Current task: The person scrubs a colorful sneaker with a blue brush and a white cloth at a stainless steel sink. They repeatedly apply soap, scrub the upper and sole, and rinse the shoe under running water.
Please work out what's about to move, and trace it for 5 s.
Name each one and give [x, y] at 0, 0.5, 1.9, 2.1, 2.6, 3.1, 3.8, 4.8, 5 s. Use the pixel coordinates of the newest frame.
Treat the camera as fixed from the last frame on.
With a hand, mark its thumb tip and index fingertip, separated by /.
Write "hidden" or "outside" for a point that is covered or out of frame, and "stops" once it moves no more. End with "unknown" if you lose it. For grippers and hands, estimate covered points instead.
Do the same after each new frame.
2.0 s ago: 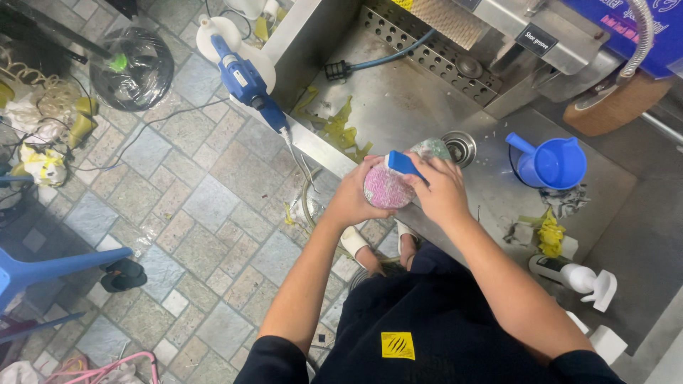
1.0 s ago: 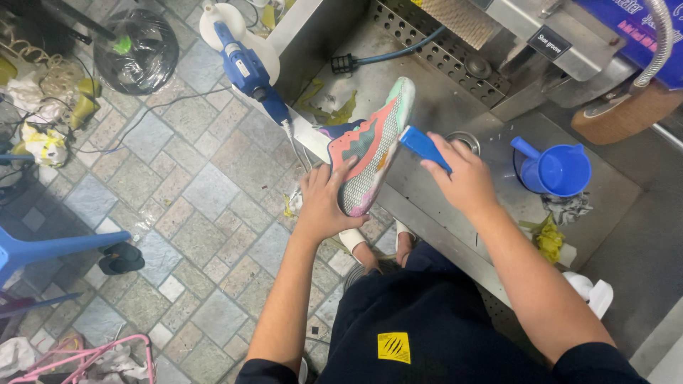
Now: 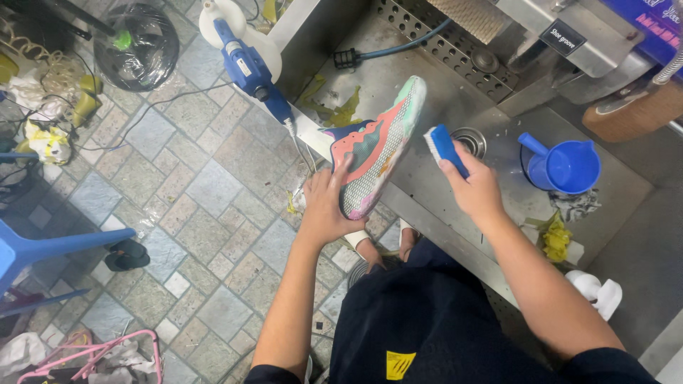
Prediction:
colorful sneaker: [378, 146] [387, 165] [387, 165] [390, 161] [417, 159] [410, 148] [411, 132] [399, 117] [396, 109]
blue scrub brush: [446, 150] [419, 153] [435, 147] [399, 188] [494, 251] [482, 253] [536, 220] stops
white sponge: hidden hidden hidden hidden hidden hidden [606, 331] [563, 308] [566, 369]
left hand: [365, 224]/[349, 156] [370, 201]/[365, 165] [376, 212]/[357, 159] [374, 212]/[363, 160] [372, 200]/[382, 154] [379, 190]/[372, 152] [384, 178]/[367, 135] [366, 160]/[353, 113] [363, 152]/[350, 104]
right hand: [444, 165]/[453, 142] [416, 162]/[430, 144] [431, 162]/[428, 139] [415, 195]/[411, 171] [503, 269]/[503, 250] [480, 266]/[487, 244] [604, 322]/[625, 331] [557, 304]/[564, 299] [608, 377]/[583, 364]

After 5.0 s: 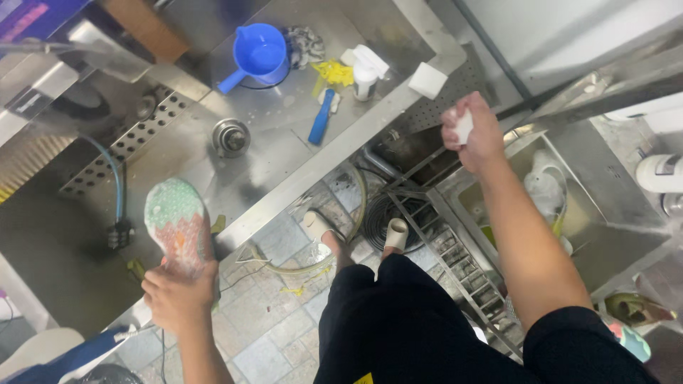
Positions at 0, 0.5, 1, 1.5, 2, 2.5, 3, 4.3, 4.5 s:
colorful sneaker: [180, 228] [155, 223] [154, 227] [152, 224] [150, 227] [150, 229] [146, 239] [208, 319] [176, 312]
white sponge: [463, 127] hidden hidden hidden hidden hidden hidden [286, 160] [239, 174]
left hand: [216, 265]/[162, 275] [182, 263]/[137, 274] [181, 271]/[136, 274] [178, 270]/[135, 272] [177, 274]/[133, 274] [178, 275]/[131, 275] [173, 283]/[125, 283] [228, 346]/[199, 359] [230, 336]/[153, 360]
right hand: [475, 92]/[461, 109] [497, 157]/[487, 165] [487, 163]/[477, 165] [477, 187]/[475, 185] [475, 193]/[475, 192] [475, 194]/[476, 185] [487, 194]/[489, 183] [275, 146]/[266, 158] [232, 171]/[209, 171]

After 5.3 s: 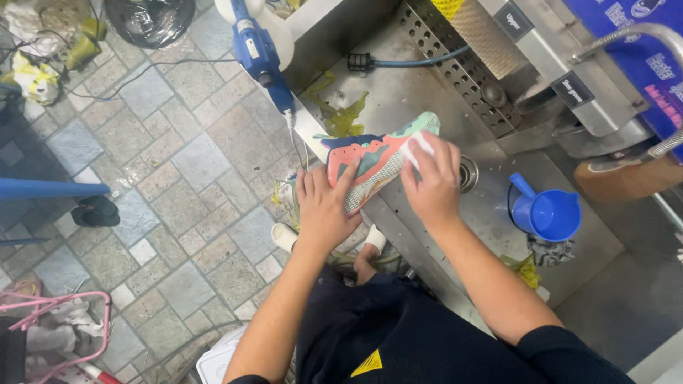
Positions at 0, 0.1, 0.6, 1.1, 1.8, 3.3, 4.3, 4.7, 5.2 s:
white sponge: [417, 148] [403, 156] [392, 172] [438, 128] [453, 109] [413, 142] [377, 178] [384, 169] [373, 195]
left hand: [358, 213]/[355, 158] [359, 212]/[356, 156] [362, 214]/[356, 157] [360, 214]/[356, 157] [362, 214]/[357, 158] [358, 210]/[352, 155] [358, 210]/[351, 153] [360, 213]/[336, 149] [358, 225]/[354, 155]
right hand: [402, 167]/[405, 148] [400, 174]/[400, 157] [396, 180]/[391, 166] [420, 141]/[421, 130] [445, 109]/[449, 98] [401, 161]/[403, 149] [385, 181]/[379, 167] [385, 181]/[381, 166] [375, 196]/[373, 180]

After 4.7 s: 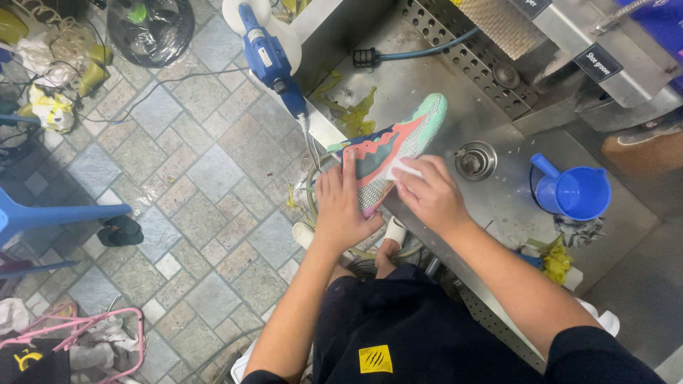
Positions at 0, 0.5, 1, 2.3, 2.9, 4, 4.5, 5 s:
colorful sneaker: [390, 149] [402, 153] [408, 142] [408, 139] [405, 139] [406, 137] stops
white sponge: [403, 170] [394, 196] [414, 178] [416, 175] [421, 179] [413, 177] [425, 166] [408, 189]
left hand: [380, 215]/[354, 153] [379, 227]/[373, 157] [391, 214]/[387, 145] [395, 215]/[390, 145] [398, 212]/[388, 146] [401, 215]/[391, 149] stops
right hand: [404, 182]/[400, 167] [396, 198]/[393, 181] [398, 193]/[395, 177] [408, 185]/[407, 174] [409, 187]/[408, 176] [404, 188]/[402, 178] [412, 171]/[413, 161] [407, 183]/[407, 173]

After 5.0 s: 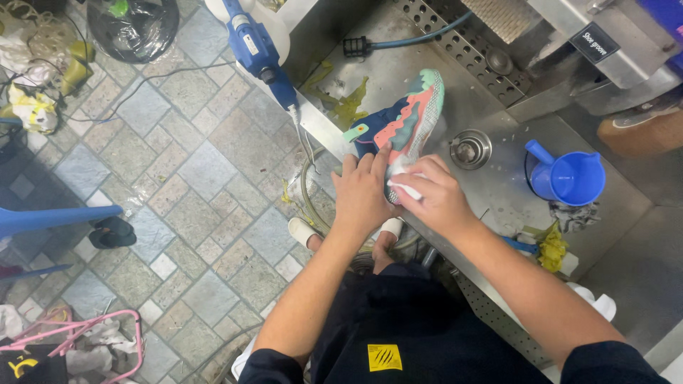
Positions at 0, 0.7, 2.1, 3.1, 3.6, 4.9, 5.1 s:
colorful sneaker: [403, 128] [402, 132] [409, 138] [407, 150] [416, 151] [407, 147] [406, 149]
white sponge: [403, 181] [401, 190] [411, 182] [435, 149] [469, 159] [442, 159] [442, 161]
left hand: [397, 212]/[387, 143] [393, 212]/[383, 148] [383, 216]/[374, 153] [399, 196]/[387, 139] [416, 134]/[402, 134] [416, 170]/[417, 141] [414, 170]/[414, 141]
right hand: [403, 175]/[402, 165] [401, 189]/[398, 179] [402, 189]/[402, 177] [437, 153]/[432, 144] [459, 170]/[461, 156] [435, 167]/[435, 156] [435, 172]/[433, 160]

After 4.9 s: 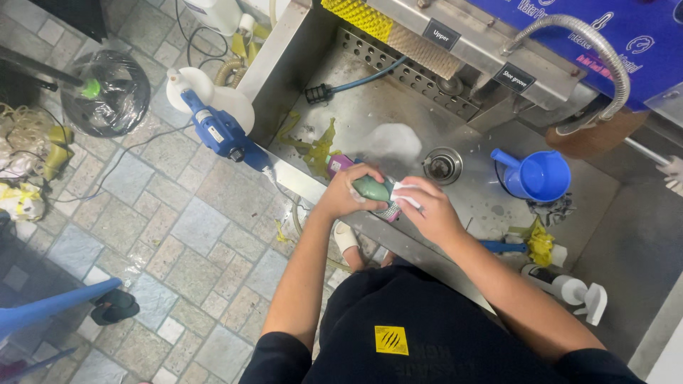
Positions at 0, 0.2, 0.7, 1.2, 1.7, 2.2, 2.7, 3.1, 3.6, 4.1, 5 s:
colorful sneaker: [371, 190] [371, 192] [378, 195] [362, 184] [360, 184] [357, 183] [361, 183] [364, 182] [362, 178] [383, 178] [384, 180]
white sponge: [404, 195] [405, 198] [401, 177] [394, 180] [386, 174] [378, 190] [378, 196] [392, 172] [388, 188] [399, 153] [388, 152]
left hand: [383, 209]/[379, 183] [381, 210]/[376, 184] [382, 212]/[377, 183] [363, 196]/[356, 169] [361, 195]/[361, 167] [362, 196]/[361, 169] [361, 198]/[361, 172] [364, 194]/[359, 170] [364, 193]/[360, 169] [391, 199]/[367, 173] [399, 194]/[366, 150]
right hand: [400, 204]/[398, 194] [400, 209]/[395, 199] [392, 181]/[390, 173] [391, 186]/[386, 177] [378, 184]/[375, 176] [380, 196]/[377, 185] [379, 207]/[373, 198] [384, 180]/[383, 167] [387, 202]/[379, 193] [400, 153]/[399, 144] [387, 148]/[386, 143]

